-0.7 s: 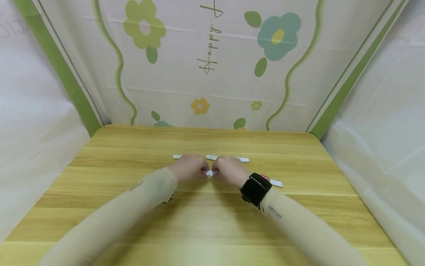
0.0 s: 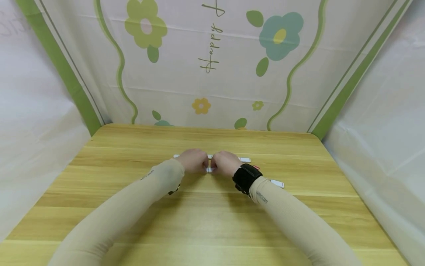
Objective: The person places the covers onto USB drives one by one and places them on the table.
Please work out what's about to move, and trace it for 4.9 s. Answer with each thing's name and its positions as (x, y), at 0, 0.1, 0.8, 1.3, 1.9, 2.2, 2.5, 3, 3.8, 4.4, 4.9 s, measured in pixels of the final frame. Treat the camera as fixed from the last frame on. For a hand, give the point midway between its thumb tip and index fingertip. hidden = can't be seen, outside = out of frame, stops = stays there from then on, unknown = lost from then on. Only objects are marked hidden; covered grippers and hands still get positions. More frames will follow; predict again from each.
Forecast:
left hand: (204, 173) (204, 173) (205, 172) (206, 171) (205, 172) (210, 170) (227, 173) (257, 179) (266, 183) stops
right hand: (212, 173) (212, 173) (211, 173) (211, 173) (212, 174) (227, 168) (248, 167) (273, 178) (281, 185) stops

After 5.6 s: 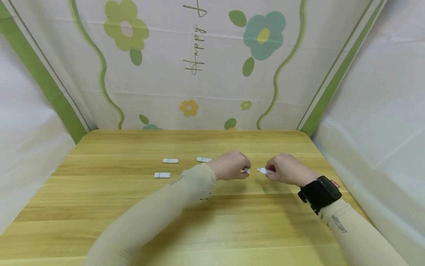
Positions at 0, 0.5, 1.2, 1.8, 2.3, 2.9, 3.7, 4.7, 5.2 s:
white USB drive: (266, 171) (248, 170) (211, 192) (200, 200) (199, 202) (197, 200) (212, 197) (237, 174) (236, 170)
small white USB cap: (247, 171) (220, 166) (191, 190) (187, 199) (189, 203) (188, 200) (205, 197) (233, 174) (232, 170)
left hand: (247, 175) (221, 171) (190, 193) (186, 204) (187, 207) (186, 205) (204, 203) (231, 176) (230, 169)
right hand: (268, 176) (250, 176) (213, 196) (203, 204) (202, 206) (201, 205) (215, 202) (240, 177) (238, 173)

